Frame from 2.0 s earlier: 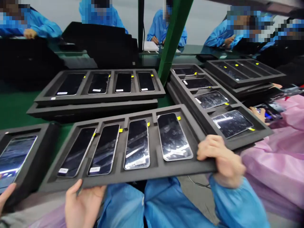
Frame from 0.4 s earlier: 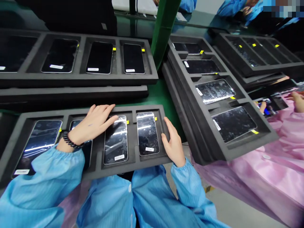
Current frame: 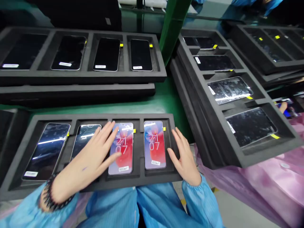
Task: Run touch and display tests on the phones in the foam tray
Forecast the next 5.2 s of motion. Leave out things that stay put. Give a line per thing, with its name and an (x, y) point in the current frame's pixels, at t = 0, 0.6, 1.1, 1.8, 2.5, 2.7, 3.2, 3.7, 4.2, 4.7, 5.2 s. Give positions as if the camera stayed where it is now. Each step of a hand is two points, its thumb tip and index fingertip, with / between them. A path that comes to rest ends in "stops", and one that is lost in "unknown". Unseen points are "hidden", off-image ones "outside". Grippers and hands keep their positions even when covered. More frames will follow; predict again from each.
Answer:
left hand: (118, 155)/(120, 129) (108, 154)/(116, 135) (102, 170)/(119, 152) (104, 150)/(109, 128) (100, 150)/(109, 131) (101, 150)/(111, 132) (103, 149)/(113, 133) (114, 141)/(117, 127) (143, 169)/(148, 149) (150, 182)/(153, 156) (146, 192)/(151, 161)
right hand: (170, 149)/(170, 133) (162, 150)/(157, 134) (166, 144)/(158, 139) (165, 140)/(161, 126) (151, 134)/(148, 124) (159, 134)/(156, 124) (156, 146)/(151, 136) (159, 146)/(153, 141) (167, 153)/(161, 147) (165, 165)/(158, 157) (161, 177)/(156, 170)

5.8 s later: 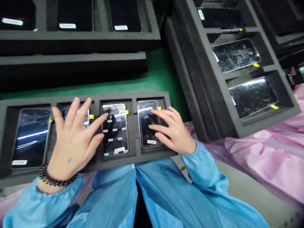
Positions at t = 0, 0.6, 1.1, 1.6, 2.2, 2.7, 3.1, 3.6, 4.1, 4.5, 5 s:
left hand: (103, 132)/(113, 113) (107, 127)/(112, 111) (99, 146)/(105, 131) (104, 159)/(112, 137) (99, 182)/(108, 155) (108, 146)/(113, 126) (86, 153)/(94, 126) (104, 156)/(107, 129) (110, 136)/(117, 116) (119, 121)/(125, 106) (121, 120)/(126, 107)
right hand: (154, 133)/(148, 128) (122, 121)/(119, 114) (124, 136)/(122, 131) (123, 143)/(117, 136) (123, 162)/(118, 154) (131, 149)/(125, 143) (135, 153)/(126, 144) (160, 132)/(150, 126) (156, 114)/(150, 109) (143, 111)/(139, 105) (140, 112)/(137, 106)

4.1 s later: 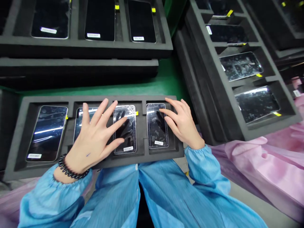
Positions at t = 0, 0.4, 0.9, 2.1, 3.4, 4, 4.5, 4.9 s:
left hand: (122, 135)/(131, 116) (130, 122)/(136, 107) (132, 120)/(136, 109) (126, 138)/(117, 119) (126, 177)/(117, 153) (114, 176)/(120, 154) (124, 178)/(135, 153) (128, 176)/(138, 152)
right hand: (165, 116)/(159, 111) (153, 113)/(148, 108) (150, 114)/(146, 108) (167, 123)/(164, 116) (170, 153)/(164, 149) (169, 151)/(162, 148) (159, 153)/(152, 148) (156, 155)/(151, 151)

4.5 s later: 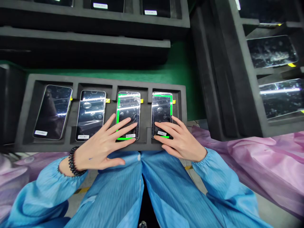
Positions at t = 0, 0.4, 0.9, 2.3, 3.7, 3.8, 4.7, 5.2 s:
left hand: (125, 163)/(138, 141) (129, 162)/(140, 141) (128, 147)/(142, 134) (135, 109)/(141, 96) (132, 156)/(141, 143) (129, 158)/(140, 143) (97, 136)/(114, 119) (98, 136)/(112, 116)
right hand: (162, 144)/(155, 138) (159, 146)/(153, 141) (158, 134)/(153, 130) (159, 103)/(153, 98) (159, 148)/(154, 143) (161, 148)/(155, 143) (175, 143)/(169, 140) (177, 144)/(171, 140)

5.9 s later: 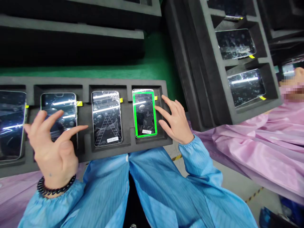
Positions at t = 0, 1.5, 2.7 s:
right hand: (159, 120)/(155, 108) (138, 135)/(133, 119) (147, 142)/(141, 138)

